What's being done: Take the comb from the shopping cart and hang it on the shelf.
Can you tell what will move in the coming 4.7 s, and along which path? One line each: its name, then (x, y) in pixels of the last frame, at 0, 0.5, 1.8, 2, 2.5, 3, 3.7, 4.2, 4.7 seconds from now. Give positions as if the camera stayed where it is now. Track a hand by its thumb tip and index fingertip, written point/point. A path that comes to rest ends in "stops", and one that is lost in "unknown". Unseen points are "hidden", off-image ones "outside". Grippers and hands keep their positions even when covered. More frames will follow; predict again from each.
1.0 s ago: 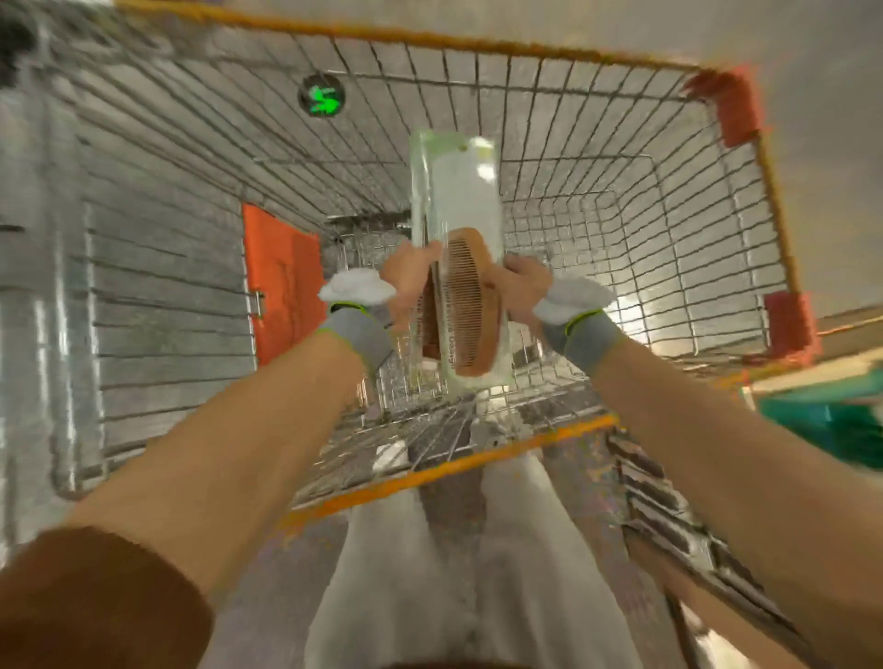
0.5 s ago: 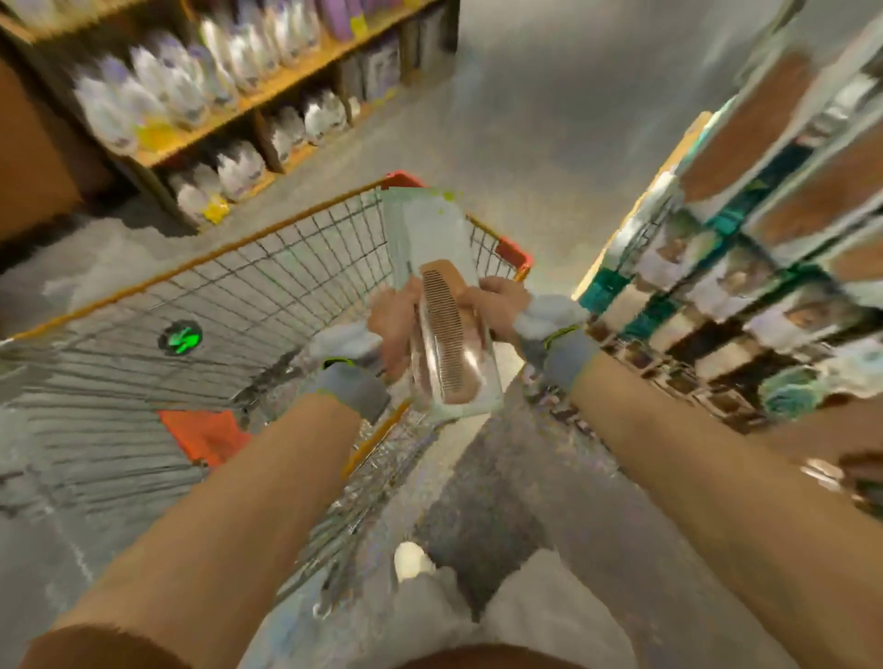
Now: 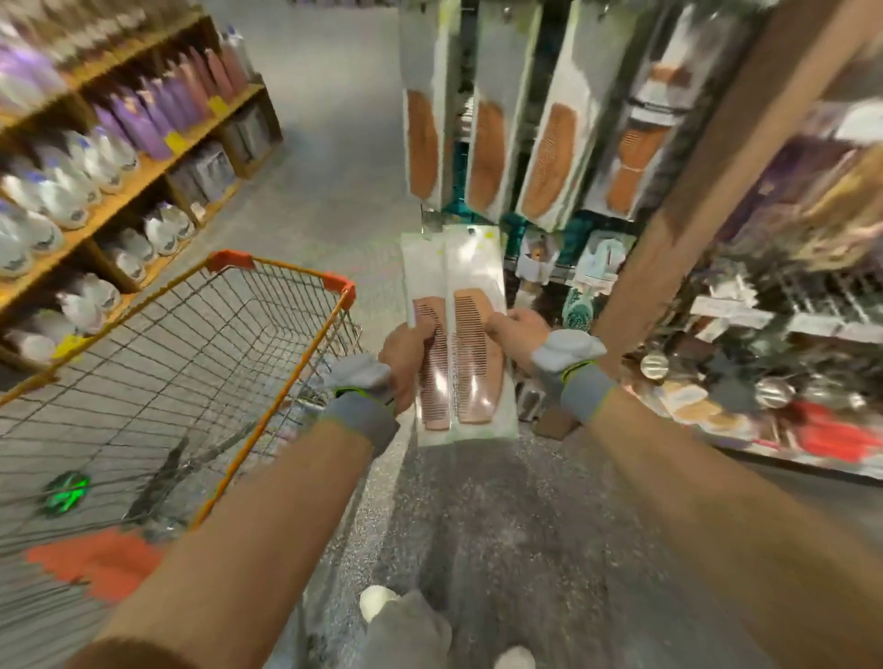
packaged wooden comb: (479, 331) (586, 281) (567, 135) (562, 140) (566, 123) stops
packaged wooden comb: (429, 338) (508, 286) (490, 169) (487, 169) (486, 161) (484, 174) (477, 187) (483, 147) (482, 128)
packaged wooden comb: hidden hidden hidden hidden hidden hidden (440, 165) (423, 167) (409, 165)
left hand: (430, 323)/(440, 336) (501, 268)/(504, 274) (486, 152)/(488, 160) (482, 152)/(487, 160) (478, 146)/(484, 154) (478, 165)/(485, 165) (452, 169)/(457, 177) (416, 158)/(426, 164) (397, 155)/(406, 160)
right hand: (482, 316)/(497, 334) (595, 265)/(593, 283) (576, 140)/(578, 149) (571, 145)/(571, 154) (573, 128)/(586, 142) (556, 161)/(582, 187) (499, 182)/(502, 189) (501, 144)/(515, 146) (490, 134)/(505, 134)

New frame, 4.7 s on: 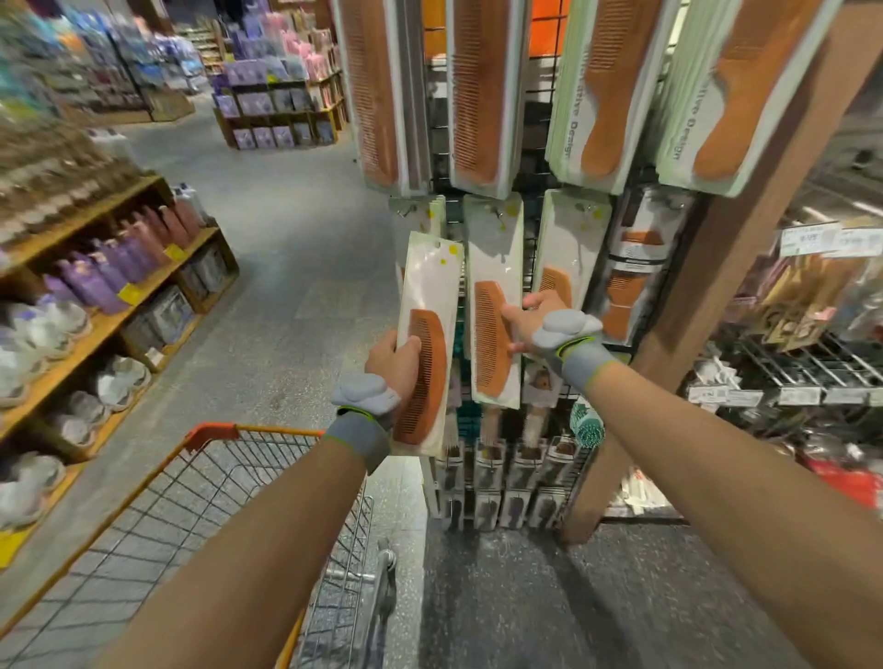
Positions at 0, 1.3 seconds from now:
packaged wooden comb: (428, 345) (410, 322)
left hand: (415, 338)/(423, 341) (398, 320)/(390, 319)
right hand: (499, 303)/(515, 303) (425, 315)/(426, 331)

